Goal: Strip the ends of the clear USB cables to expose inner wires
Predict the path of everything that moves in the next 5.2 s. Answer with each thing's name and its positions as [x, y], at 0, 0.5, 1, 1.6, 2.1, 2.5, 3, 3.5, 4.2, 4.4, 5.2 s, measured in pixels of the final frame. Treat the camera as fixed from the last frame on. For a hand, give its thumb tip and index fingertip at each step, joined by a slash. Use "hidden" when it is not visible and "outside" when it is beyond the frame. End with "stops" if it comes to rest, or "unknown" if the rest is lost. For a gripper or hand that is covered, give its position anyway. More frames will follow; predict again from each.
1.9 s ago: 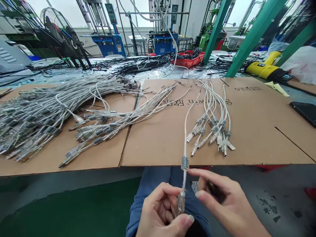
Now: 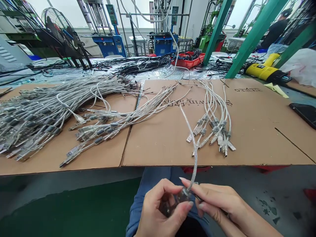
clear USB cable: [196, 165] [227, 144] [189, 191] [199, 198] [190, 191] [191, 193] stops
dark flat cutting blade: [201, 199] [239, 145] [231, 179] [215, 176] [205, 196] [206, 197] [205, 199] stops
right hand: [204, 202]/[183, 201] [231, 124]/[220, 116] [201, 182]/[191, 177] [196, 176]/[193, 189] [217, 205]/[182, 186] [207, 200]/[191, 210] [203, 199]/[197, 218] [207, 199]/[187, 200] [204, 199]/[189, 210] [205, 207]/[182, 201] [208, 204]/[185, 205]

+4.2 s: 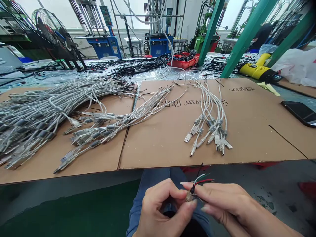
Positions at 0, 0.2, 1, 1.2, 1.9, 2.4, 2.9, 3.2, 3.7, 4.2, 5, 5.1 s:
clear USB cable: [190, 196] [189, 197] [190, 195] [192, 197] [191, 193] [190, 192] [190, 191] [192, 195] [194, 195] [195, 197] [197, 201] [198, 201]
dark flat cutting blade: [202, 201] [202, 202] [203, 201] [206, 203] [205, 199] hidden hidden hidden [231, 207] [233, 209] [236, 213] [238, 215]
left hand: [192, 202]/[186, 207] [195, 202]/[183, 206] [193, 202]/[186, 206] [196, 205]/[188, 208] [194, 199]/[187, 205] [192, 198]/[189, 203] [193, 196]/[188, 203] [198, 199]/[188, 205] [192, 197]/[188, 198] [203, 204]/[188, 200] [200, 210]/[190, 206] [199, 208]/[189, 205]
right hand: [202, 199]/[188, 211] [204, 207]/[181, 202] [206, 205]/[184, 207] [214, 210]/[188, 213] [209, 206]/[189, 209] [211, 203]/[200, 216] [210, 198]/[201, 211] [210, 201]/[193, 207] [202, 197]/[202, 198] unknown

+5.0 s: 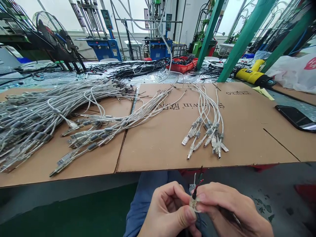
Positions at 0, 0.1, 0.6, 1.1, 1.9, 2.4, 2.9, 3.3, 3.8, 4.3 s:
clear USB cable: [193, 204] [194, 204] [193, 199] [193, 203] [192, 201] [191, 199] [197, 205] [199, 207] [196, 205] [198, 199]
dark flat cutting blade: [230, 216] [231, 218] [206, 204] [206, 209] [205, 206] [232, 208] [232, 213] [235, 210] [216, 189] [211, 181]
left hand: [196, 213]/[186, 209] [195, 211]/[186, 209] [195, 202]/[188, 207] [198, 207]/[190, 211] [190, 200]/[188, 207] [191, 202]/[184, 203] [199, 209]/[188, 208] [197, 211]/[191, 208] [191, 193]/[200, 218] [193, 202]/[203, 205]
right hand: [199, 199]/[199, 205] [203, 198]/[201, 201] [206, 207]/[198, 228] [210, 208]/[203, 231] [210, 210]/[203, 234] [204, 205]/[201, 193] [200, 201]/[201, 210] [201, 200]/[210, 215] [196, 191]/[192, 195] [194, 184]/[202, 196]

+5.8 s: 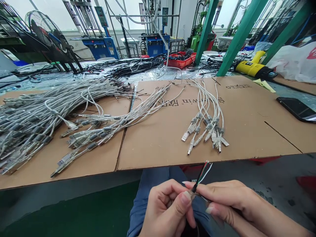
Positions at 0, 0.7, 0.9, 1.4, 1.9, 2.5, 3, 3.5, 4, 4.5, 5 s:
dark flat cutting blade: [205, 199] [203, 199] [204, 199] [207, 200] [210, 204] [234, 202] [230, 192] [211, 198] [210, 199] [210, 200] [214, 201]
left hand: [191, 190]/[187, 204] [193, 194]/[186, 205] [189, 190]/[185, 204] [184, 187]/[185, 203] [187, 189]/[187, 203] [187, 181]/[192, 195] [185, 180]/[194, 199] [187, 184]/[191, 196] [189, 188]/[188, 200] [186, 187]/[187, 199] [188, 183]/[193, 198]
right hand: [207, 208]/[196, 228] [199, 201]/[192, 219] [200, 201]/[189, 216] [203, 203]/[175, 195] [213, 198]/[187, 215] [203, 194]/[200, 190] [197, 188]/[200, 197] [214, 206]/[195, 193] [208, 208]/[198, 229] [210, 208]/[187, 209] [216, 209]/[193, 208]

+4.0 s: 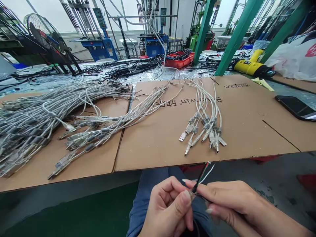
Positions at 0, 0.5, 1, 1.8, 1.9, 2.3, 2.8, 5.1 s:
clear USB cable: [192, 196] [191, 196] [193, 197] [200, 191] [194, 188] [192, 186] [193, 188] [191, 191]
dark flat cutting blade: [205, 200] [205, 201] [208, 202] [212, 173] [215, 188] [202, 192] [228, 185] [199, 209]
left hand: [185, 190]/[184, 201] [181, 188]/[183, 200] [184, 184]/[189, 199] [204, 203]/[197, 196] [202, 197]/[195, 188] [198, 193]/[192, 187] [200, 200]/[191, 194] [191, 208]/[182, 211]
right hand: [203, 209]/[193, 231] [204, 209]/[182, 211] [210, 210]/[188, 210] [207, 164]/[190, 172] [211, 172]/[188, 167] [208, 197]/[190, 170] [200, 189]/[196, 174] [210, 220]/[188, 222]

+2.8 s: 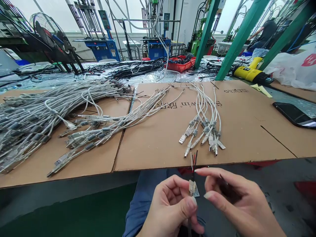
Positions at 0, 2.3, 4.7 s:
clear USB cable: [192, 189] [190, 192] [169, 155]
dark flat cutting blade: [226, 187] [197, 209] hidden
left hand: [199, 200]/[190, 195] [189, 208]/[180, 212] [175, 207]/[165, 205]
right hand: [199, 190]/[195, 176] [208, 219]/[186, 222] [190, 180]/[174, 180]

